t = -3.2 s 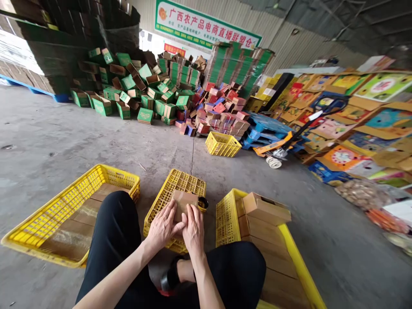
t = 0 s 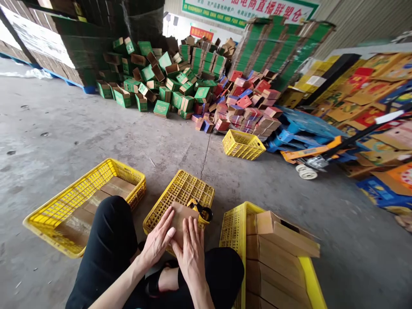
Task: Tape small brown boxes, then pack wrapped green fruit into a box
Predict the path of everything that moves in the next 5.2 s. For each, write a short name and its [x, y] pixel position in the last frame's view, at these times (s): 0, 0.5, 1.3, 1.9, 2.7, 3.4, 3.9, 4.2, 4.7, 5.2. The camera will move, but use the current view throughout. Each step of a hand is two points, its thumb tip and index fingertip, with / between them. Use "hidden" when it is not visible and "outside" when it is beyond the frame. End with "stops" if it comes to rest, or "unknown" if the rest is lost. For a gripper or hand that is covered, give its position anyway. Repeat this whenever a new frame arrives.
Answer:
small brown cardboard box: [182, 226] [178, 220] [179, 221] [181, 225] [181, 226] [180, 227] [180, 226] [182, 227] [185, 232] [183, 236]
left hand: [173, 228]/[175, 210] [164, 223]/[168, 207] [160, 219]/[169, 209] [165, 225]/[170, 210] [187, 259]/[196, 230] [187, 258]/[195, 228] [186, 257]/[194, 227] [180, 244]/[187, 224] [165, 223]/[172, 219] [157, 214]/[161, 218]
right hand: [172, 239]/[183, 219] [167, 230]/[174, 215] [164, 226]/[165, 209] [172, 240]/[173, 223] [191, 251]/[187, 240] [197, 229]/[198, 218] [193, 231]/[193, 221] [197, 223]/[195, 214] [208, 230]/[203, 227] [216, 242]/[208, 246]

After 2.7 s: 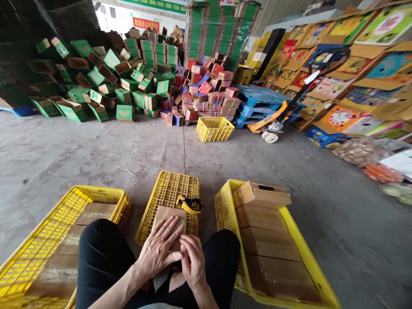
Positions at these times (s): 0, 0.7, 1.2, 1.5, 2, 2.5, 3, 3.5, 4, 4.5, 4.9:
small brown cardboard box: [169, 229] [169, 230] [169, 229] [171, 229] [178, 231] [176, 236] [167, 237] stops
left hand: [182, 258]/[184, 226] [182, 257]/[183, 225] [181, 257]/[182, 225] [173, 246]/[175, 225] [155, 232]/[162, 224] [144, 226]/[151, 227] [146, 244]/[143, 231] [161, 249]/[156, 230] [165, 244]/[168, 228] [151, 240]/[152, 225] [170, 242]/[166, 225]
right hand: [185, 248]/[178, 240] [186, 225]/[185, 214] [183, 228]/[182, 217] [185, 219]/[183, 210] [196, 221]/[194, 218] [207, 229]/[203, 234] [191, 233]/[192, 226] [175, 243]/[179, 229] [170, 244]/[166, 230] [181, 242]/[186, 227] [164, 242]/[163, 230]

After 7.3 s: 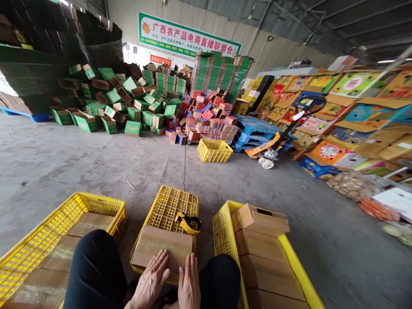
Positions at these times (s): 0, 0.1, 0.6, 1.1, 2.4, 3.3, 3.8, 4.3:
small brown cardboard box: [164, 250] [164, 248] [164, 246] [165, 244] [171, 247] [171, 247] [168, 247] [168, 247]
left hand: [167, 269]/[170, 252] [166, 265]/[169, 250] [155, 258]/[157, 242] [143, 251]/[146, 237] [150, 248]/[152, 233] [155, 245]/[149, 230] [175, 257]/[171, 237] [165, 259]/[165, 240]
right hand: [179, 269]/[188, 253] [176, 268]/[186, 252] [169, 260]/[175, 244] [167, 261]/[181, 246] [150, 249]/[147, 234] [190, 251]/[197, 238] [183, 254]/[192, 241] [178, 262]/[187, 246]

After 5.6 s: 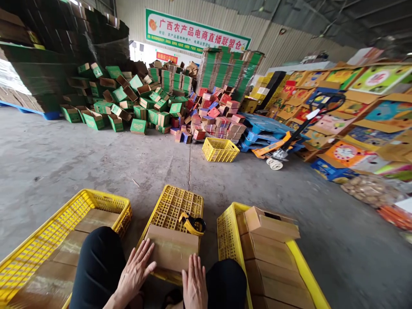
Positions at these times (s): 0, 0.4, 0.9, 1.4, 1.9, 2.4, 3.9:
left hand: [154, 261]/[155, 244] [153, 259]/[152, 241] [147, 250]/[150, 238] [146, 250]/[149, 237] [153, 255]/[151, 239] [184, 273]/[186, 252] [154, 244]/[155, 229]
right hand: [182, 272]/[191, 254] [174, 273]/[185, 257] [149, 263]/[154, 245] [147, 250]/[148, 233] [184, 259]/[191, 243] [187, 258]/[195, 243] [189, 259]/[197, 247]

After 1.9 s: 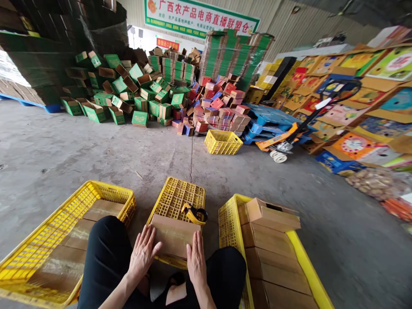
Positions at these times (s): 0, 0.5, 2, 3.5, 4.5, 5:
small brown cardboard box: [174, 238] [172, 237] [176, 238] [168, 232] [176, 237] [181, 232]
left hand: [158, 242]/[155, 228] [187, 259]/[189, 240] [158, 232]/[159, 219] [177, 252]/[178, 227] [176, 270]/[176, 237] [185, 258]/[183, 234]

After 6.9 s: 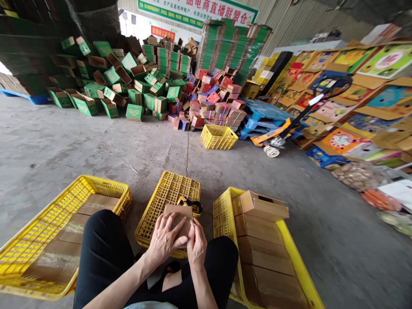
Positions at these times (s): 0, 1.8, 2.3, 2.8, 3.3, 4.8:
small brown cardboard box: [177, 225] [180, 231] [189, 234] [169, 231] stops
right hand: [193, 228]/[189, 220] [174, 230]/[174, 216] [207, 232]/[207, 220] [191, 234]/[193, 223] [177, 232]/[180, 222] [172, 234]/[174, 221]

